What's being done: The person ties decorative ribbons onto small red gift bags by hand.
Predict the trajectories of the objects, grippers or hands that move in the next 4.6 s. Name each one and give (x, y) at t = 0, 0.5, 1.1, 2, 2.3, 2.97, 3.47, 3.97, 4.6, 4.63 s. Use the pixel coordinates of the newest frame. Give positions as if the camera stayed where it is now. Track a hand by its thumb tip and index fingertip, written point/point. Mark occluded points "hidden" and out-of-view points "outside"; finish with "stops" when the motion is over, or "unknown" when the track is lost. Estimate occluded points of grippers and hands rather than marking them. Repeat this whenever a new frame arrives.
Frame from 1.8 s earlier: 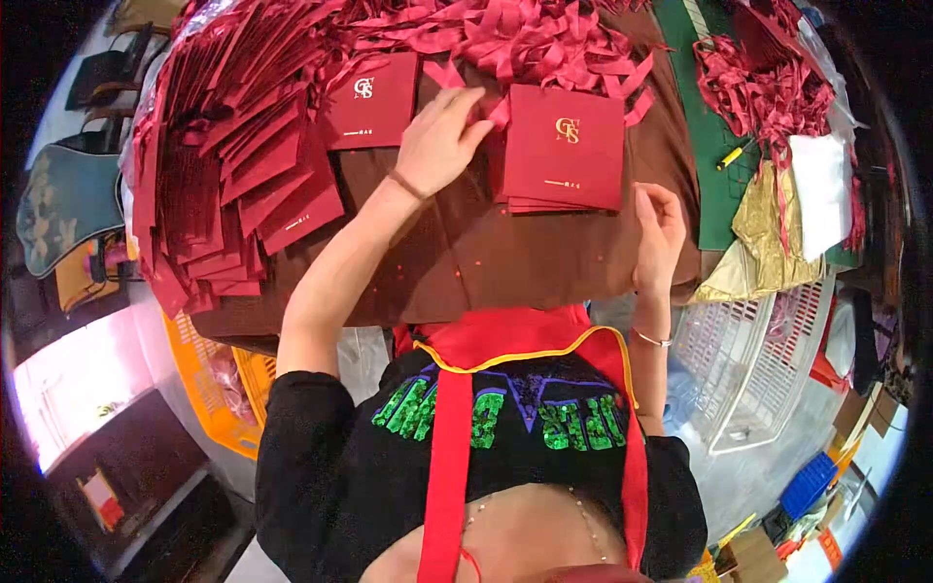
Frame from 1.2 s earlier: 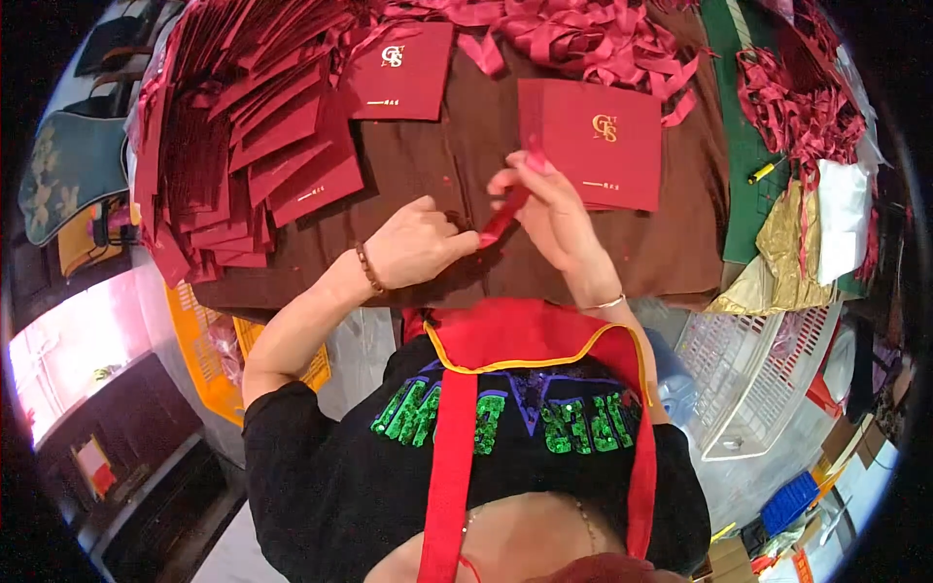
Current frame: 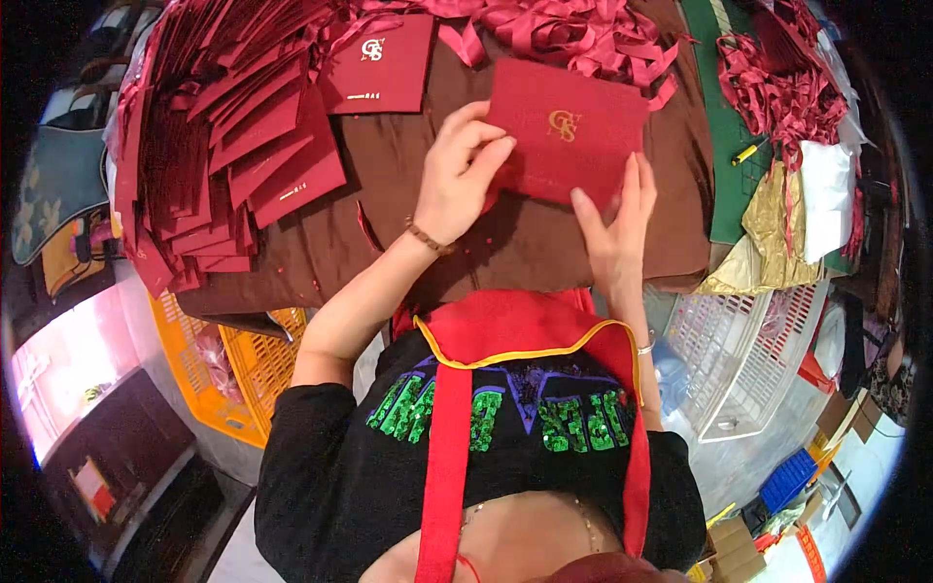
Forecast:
red gift bag with gold logo: (564, 136) (504, 247) (499, 249) (489, 261) (508, 269) (497, 272) (506, 278) (511, 279) stops
red satin ribbon: (367, 226) (387, 259) (384, 263) (338, 219) (397, 210) (400, 202) (408, 209) stops
left hand: (503, 146)/(496, 140) (470, 236)/(468, 233) (472, 231)/(467, 224) (244, 166)/(252, 146) (511, 232)/(510, 223) (515, 226)/(517, 217) (523, 233)/(524, 227) (521, 240)/(519, 237) (527, 242)/(531, 231) (528, 243)/(533, 231)
right hand: (582, 194)/(634, 154) (544, 227)/(547, 193) (546, 233)/(549, 198) (550, 234)/(542, 222) (545, 233)/(536, 222) (546, 243)/(540, 233) (549, 231)/(534, 223) (538, 243)/(533, 225) stops

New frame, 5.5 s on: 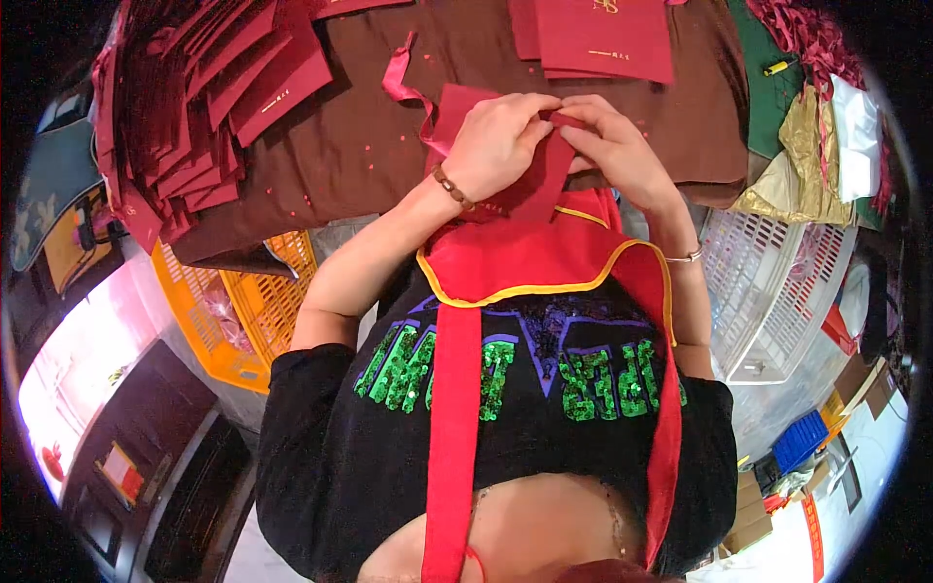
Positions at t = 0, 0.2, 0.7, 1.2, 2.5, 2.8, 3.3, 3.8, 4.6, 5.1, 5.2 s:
red gift bag with gold logo: (528, 175) (528, 174) (529, 174) (522, 176) (510, 172) (511, 172) (522, 184) (539, 184) (507, 183) (480, 180) (480, 182)
red satin ribbon: (417, 99) (418, 100) (418, 100) (416, 99) (407, 108) (405, 108) (406, 109) (408, 108) (392, 80) (461, 140) (463, 140)
left hand: (547, 122)/(555, 98) (544, 122)/(550, 103) (544, 120)/(550, 104) (538, 124)/(545, 94) (518, 128)/(522, 116) (520, 132)/(521, 120) (527, 126)/(525, 125) (531, 148)/(536, 137) (521, 134)/(517, 115) (515, 136)/(502, 134) (520, 137)/(508, 139)
right hand: (566, 127)/(551, 119) (564, 128)/(550, 117) (564, 132)/(557, 120) (566, 131)/(556, 118) (559, 133)/(547, 127) (561, 127)/(548, 125) (560, 130)/(547, 123) (564, 133)/(548, 128) (552, 148)/(543, 133) (543, 155)/(541, 140) (545, 153)/(543, 140)

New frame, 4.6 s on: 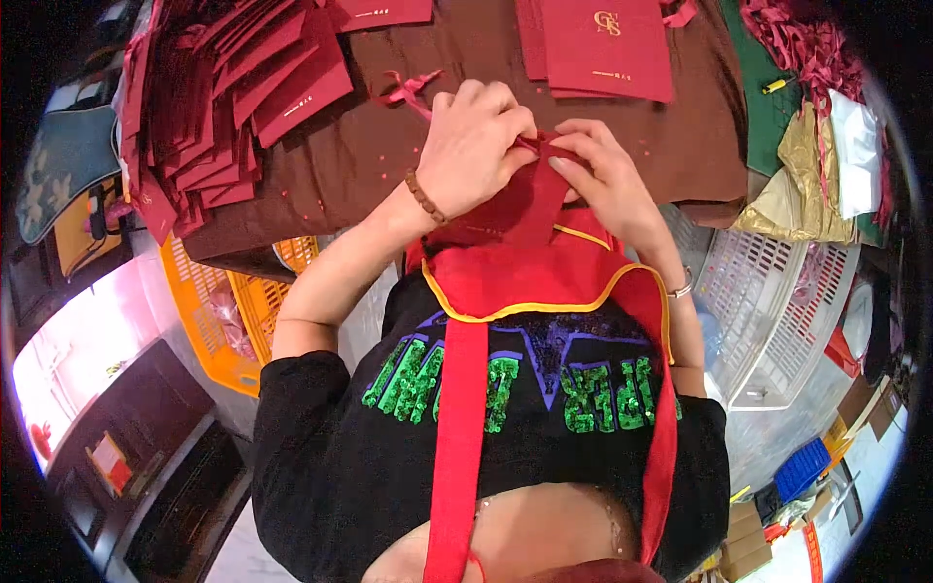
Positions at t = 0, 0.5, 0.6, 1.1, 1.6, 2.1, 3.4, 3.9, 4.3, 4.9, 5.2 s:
red gift bag with gold logo: (513, 197) (487, 193) (488, 195) (518, 173) (531, 168) (530, 179) (525, 185) stops
red satin ribbon: (410, 93) (472, 154) (473, 154) (510, 162) (492, 168) (453, 158) (523, 180) (535, 188) stops
left hand: (528, 149)/(525, 131) (523, 152)/(510, 150) (527, 153)/(516, 155) (481, 53)/(498, 46) (469, 186)/(477, 151) (364, 172)/(371, 162) (487, 150)/(485, 143) (508, 139)/(498, 137) stops
right hand: (558, 164)/(550, 150) (548, 170)/(547, 157) (550, 169)/(549, 156) (583, 151)/(581, 137) (565, 102)/(553, 83) (541, 123)/(544, 111) (534, 132)/(521, 129) (531, 139)/(520, 134) (535, 140)/(524, 135) stops

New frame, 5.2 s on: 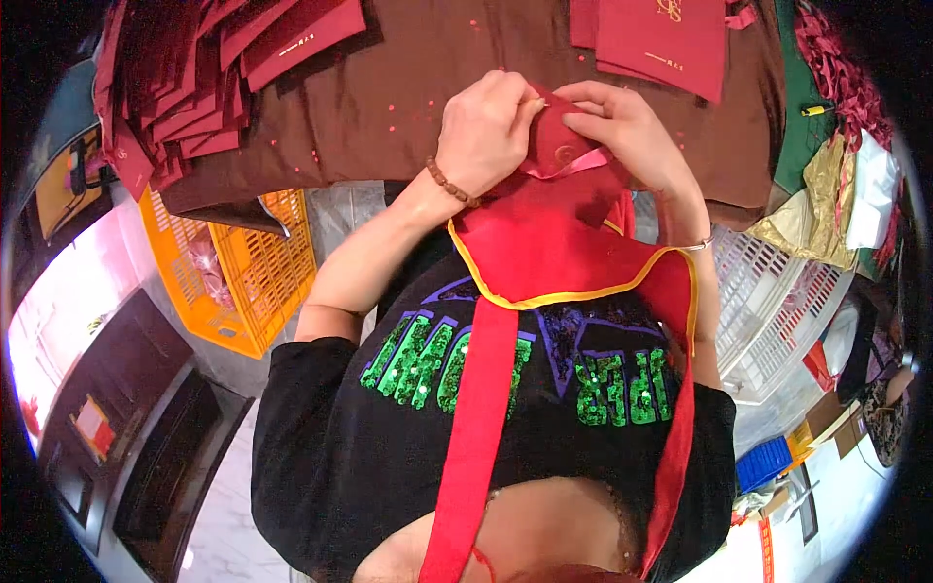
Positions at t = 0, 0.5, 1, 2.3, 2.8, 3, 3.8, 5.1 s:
red gift bag with gold logo: (558, 160) (562, 159) (567, 159) (521, 160) (528, 159) (534, 163) (582, 171) (569, 144)
red satin ribbon: (569, 166) (574, 166) (579, 172) (505, 159) (499, 167) (504, 170) (689, 163) (654, 82)
left hand: (538, 106)/(524, 104) (542, 110)/(531, 106) (548, 120)/(548, 114) (537, 66)/(527, 73) (599, 81)/(583, 90) (596, 73)/(574, 90) (572, 90)/(592, 59) (415, 32)/(415, 24)
right hand: (569, 116)/(553, 100) (570, 112)/(551, 98) (568, 117)/(555, 104) (539, 146)/(533, 128) (573, 125)/(592, 95) (573, 158)/(591, 112) (637, 96)/(608, 72) (607, 124)/(637, 119)

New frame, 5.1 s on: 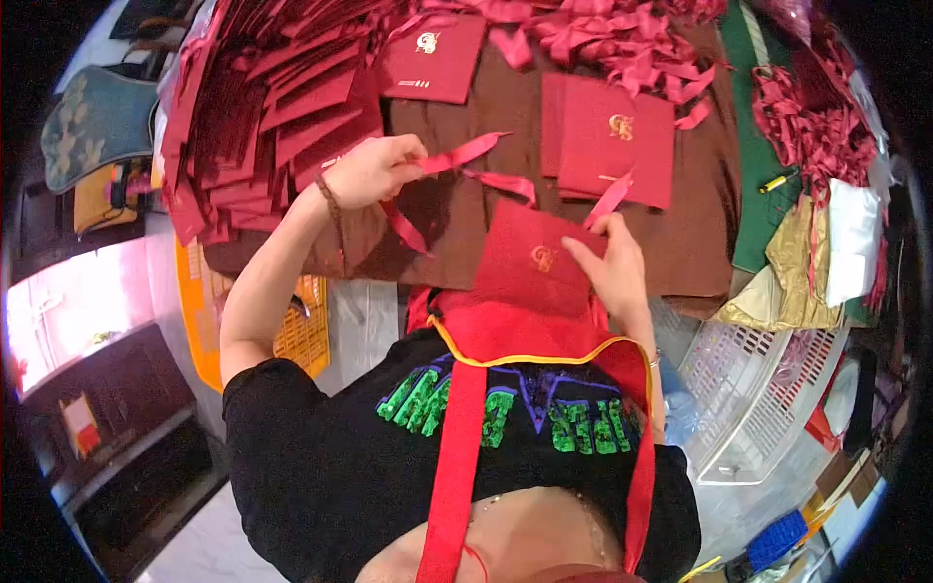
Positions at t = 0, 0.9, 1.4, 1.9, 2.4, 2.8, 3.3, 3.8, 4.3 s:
red gift bag with gold logo: (539, 259) (535, 262) (528, 262) (541, 278) (549, 281) (559, 283) (552, 280) (554, 287) (540, 274)
red satin ribbon: (611, 198) (608, 204) (605, 211) (597, 213) (596, 212) (605, 218) (605, 216) (592, 231) (588, 226)
red satin ribbon: (434, 163) (360, 198) (372, 220) (417, 212) (423, 213) (430, 219) (431, 217) (426, 221) (429, 214)
left hand: (421, 166)/(423, 158) (453, 169)/(461, 154) (483, 205)/(481, 195) (550, 247)/(543, 245) (555, 246)/(545, 241) (552, 258)/(551, 255) (552, 257)/(553, 255) (550, 262)/(550, 259) (541, 255)/(541, 249)
right hand: (571, 241)/(597, 233) (586, 252)/(591, 230) (584, 255)/(592, 238) (580, 241)/(574, 250) (570, 254)/(571, 244) (572, 259)/(575, 249) (575, 255)/(579, 245) (564, 266)/(571, 253) (566, 259)/(574, 243)

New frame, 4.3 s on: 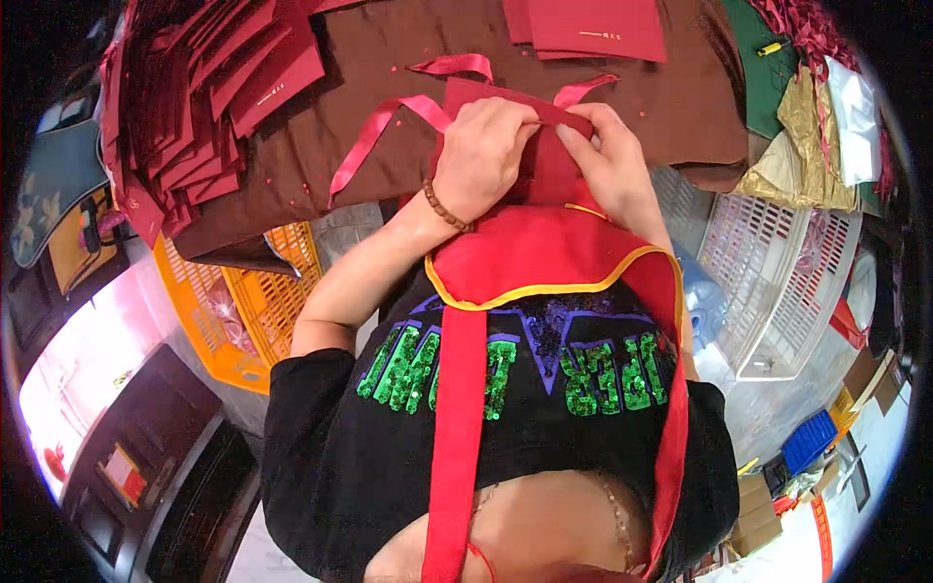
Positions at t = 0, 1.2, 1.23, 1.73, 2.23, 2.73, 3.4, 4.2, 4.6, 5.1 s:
red gift bag with gold logo: (536, 152) (543, 159) (542, 159) (552, 161) (530, 174) (493, 167) (497, 148) (507, 140) (491, 145) (498, 148)
red satin ribbon: (580, 90) (578, 92) (577, 92) (575, 95) (565, 92) (557, 91) (573, 80) (587, 70) (579, 66) (592, 74)
red satin ribbon: (389, 108) (387, 113) (386, 113) (386, 114) (377, 125) (444, 151) (455, 170) (455, 149) (440, 147) (386, 119)
left hand: (533, 128)/(531, 120) (538, 127)/(531, 125) (537, 126)/(531, 125) (544, 137)/(539, 130) (543, 113)/(537, 104) (535, 116)/(516, 120) outside/(486, 11) (402, 168)/(399, 151) (384, 175)/(380, 164) (316, 141)/(317, 126)
right hand: (562, 131)/(568, 113) (557, 132)/(561, 116) (556, 133)/(560, 115) (559, 136)/(563, 118) (558, 140)/(560, 120) (549, 139)/(550, 119) (554, 131)/(561, 112) (571, 115)/(579, 93) (509, 87)/(501, 71) (509, 95)/(504, 73)

